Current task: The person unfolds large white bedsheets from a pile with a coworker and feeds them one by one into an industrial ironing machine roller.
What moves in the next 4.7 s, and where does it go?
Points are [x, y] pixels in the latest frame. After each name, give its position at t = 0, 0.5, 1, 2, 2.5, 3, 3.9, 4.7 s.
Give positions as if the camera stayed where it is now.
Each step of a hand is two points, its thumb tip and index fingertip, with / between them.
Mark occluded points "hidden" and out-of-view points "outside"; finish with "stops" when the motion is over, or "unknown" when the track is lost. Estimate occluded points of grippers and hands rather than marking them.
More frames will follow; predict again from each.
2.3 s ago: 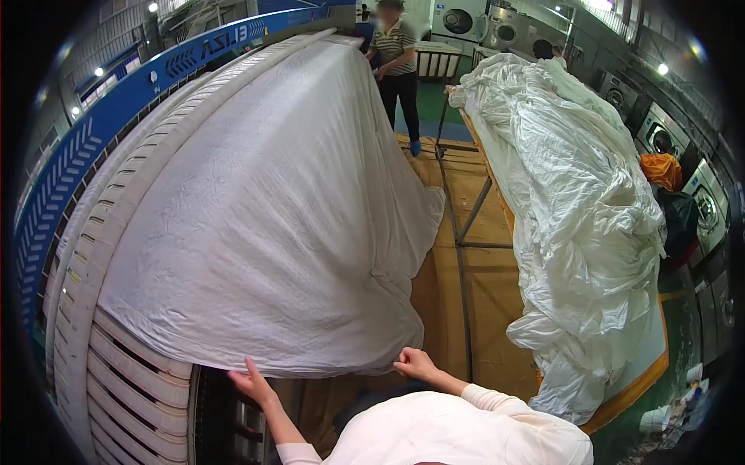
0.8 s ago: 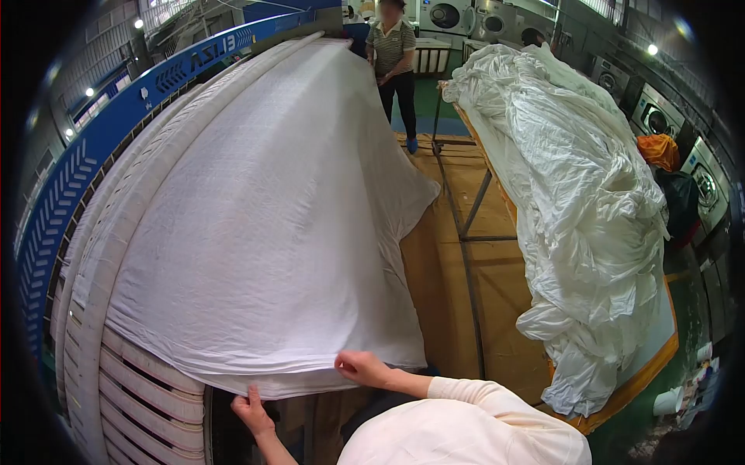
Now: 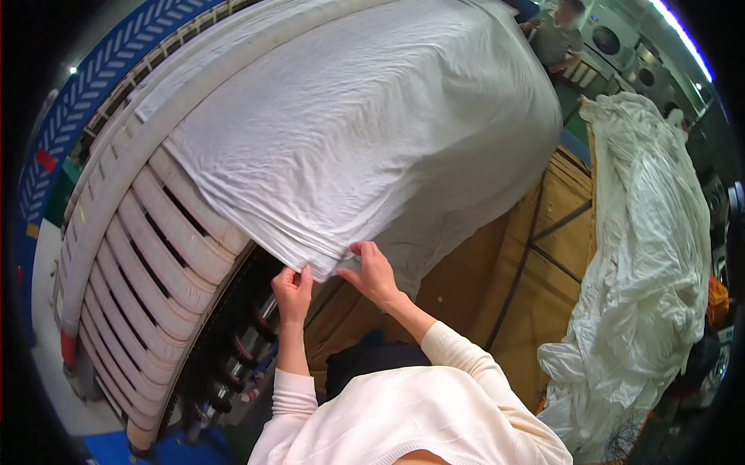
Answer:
white bedsheet: [361, 134] [348, 161] [329, 152] [386, 138] [536, 161] [582, 149] stops
white bedsheet: hidden hidden hidden hidden [663, 256] [664, 254] [666, 251] [663, 241]
left hand: [305, 266]/[305, 270] [276, 268]/[276, 257] [274, 261]/[261, 250] [338, 281]/[339, 282] [343, 311]/[336, 310] unknown
right hand: [346, 267]/[356, 251] [334, 265]/[340, 252] [324, 270]/[342, 270] [334, 295]/[336, 289] [597, 271]/[615, 256] unknown

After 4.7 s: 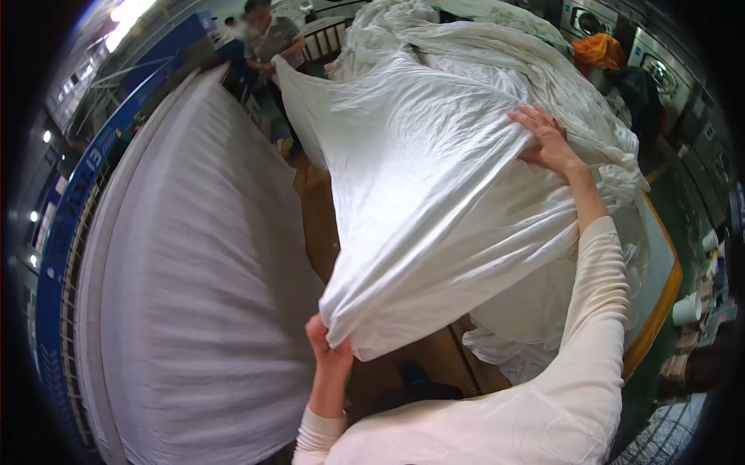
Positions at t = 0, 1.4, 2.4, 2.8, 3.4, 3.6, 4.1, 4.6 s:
white bedsheet: [407, 192] [445, 296] [283, 435] [259, 427] [275, 405] [276, 401] [250, 418] [237, 429]
left hand: [343, 325]/[334, 310] [464, 352]/[423, 308] [245, 401]/[246, 382] [266, 453]/[258, 452] [299, 461]/[279, 444] outside/[306, 459] [277, 454]/[284, 450] outside
right hand: [527, 143]/[514, 115] [465, 354]/[473, 352] [458, 427]/[493, 415] [312, 400]/[318, 385] [342, 401]/[333, 396] [318, 407]/[312, 411] [303, 408]/[301, 410] [327, 413]/[326, 398]

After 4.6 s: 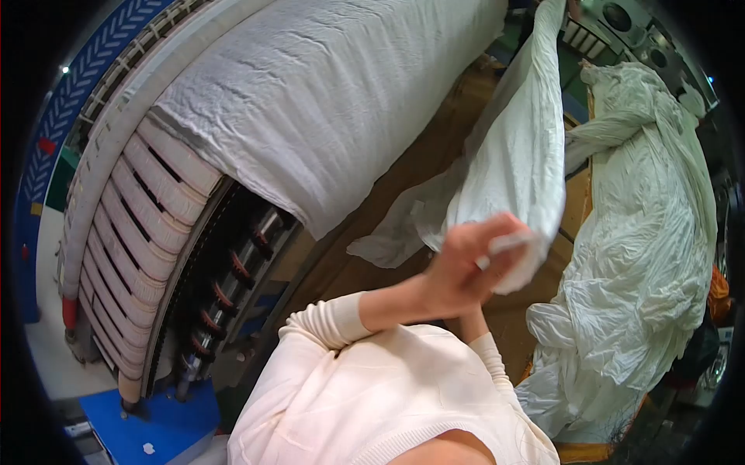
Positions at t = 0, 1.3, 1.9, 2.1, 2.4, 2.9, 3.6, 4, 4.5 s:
white bedsheet: [326, 99] [326, 99] [306, 80] [299, 88] [301, 64] outside stops
white bedsheet: [506, 169] [463, 184] [461, 163] [465, 178] [478, 182] [522, 180] [386, 110] [361, 96] [343, 98]
left hand: [516, 256]/[515, 235] [243, 206]/[245, 215] [262, 196]/[255, 204] [278, 197]/[272, 208] [277, 221]/[276, 239] [442, 248]/[461, 260] [169, 75]/[157, 94] [165, 107]/[162, 99] [165, 91]/[160, 89]
right hand: [461, 247]/[471, 235] [497, 271]/[502, 262] [492, 264]/[500, 255] [502, 273]/[508, 263] [534, 294]/[543, 276] [530, 314]/[546, 294] [327, 256]/[326, 209] [261, 217]/[255, 185] [256, 232]/[233, 226]

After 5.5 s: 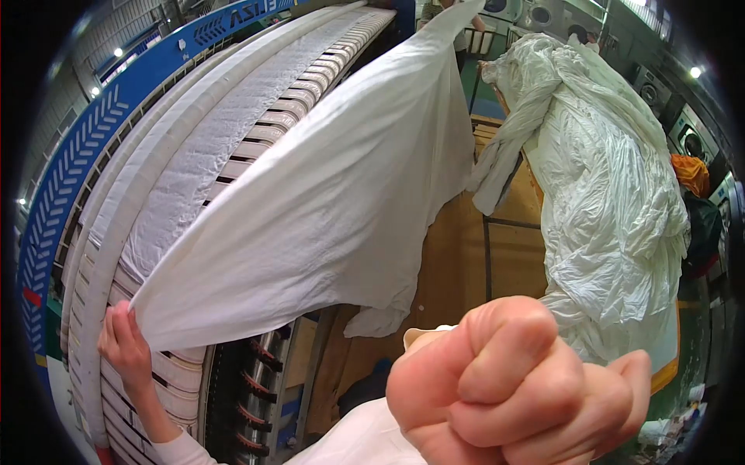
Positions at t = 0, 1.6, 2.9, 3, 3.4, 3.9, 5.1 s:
white bedsheet: [338, 203] hidden hidden hidden [465, 125] [433, 202] [288, 220]

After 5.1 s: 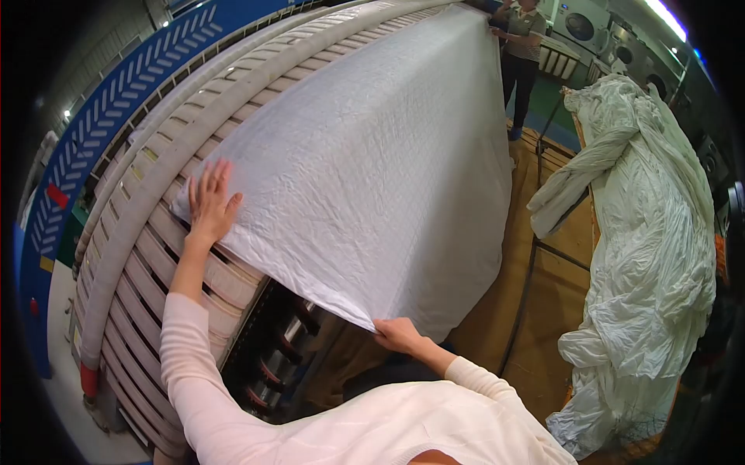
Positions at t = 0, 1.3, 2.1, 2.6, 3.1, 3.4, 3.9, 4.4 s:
white bedsheet: [384, 186] [410, 151] [416, 165] [454, 198] [425, 183] [415, 191] [437, 163] [493, 148]
left hand: [235, 183]/[226, 156] [329, 281]/[321, 274] [343, 317]/[344, 295] [318, 302]/[318, 300] [285, 278]/[278, 277] [338, 290]/[329, 283] [339, 296]/[328, 299] [446, 221]/[434, 225]
right hand: [375, 335]/[382, 329] [451, 356]/[455, 357] [428, 310]/[440, 301] [509, 332]/[519, 329] [374, 363]/[372, 360] [428, 329]/[436, 325] [381, 329]/[375, 320] [551, 179]/[557, 186]

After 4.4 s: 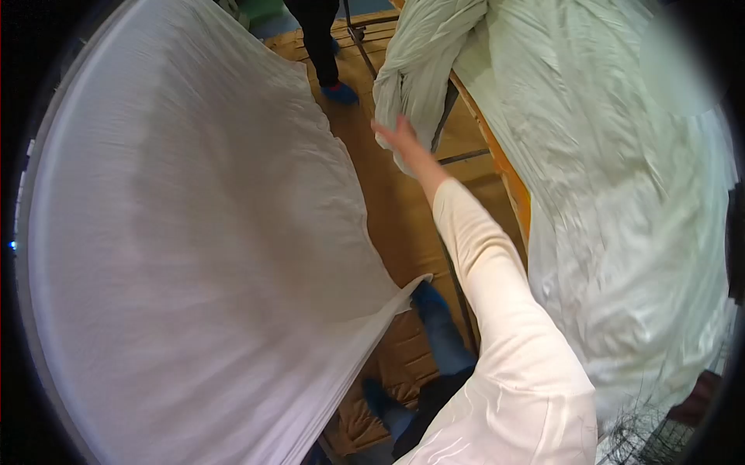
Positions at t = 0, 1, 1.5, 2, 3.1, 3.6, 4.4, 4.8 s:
white bedsheet: [204, 244] [123, 278] stops
white bedsheet: hidden hidden hidden hidden [593, 62] outside outside [308, 113]
twisted white bedsheet: [419, 76] [440, 119] [450, 142] [611, 84] [633, 113] [627, 112] [569, 101] [619, 24]
left hand: [256, 455]/[254, 451] [242, 451]/[243, 447] outside [668, 190]/[546, 35] [689, 267]/[686, 260] [643, 230]/[636, 212] [531, 459]/[496, 381] outside

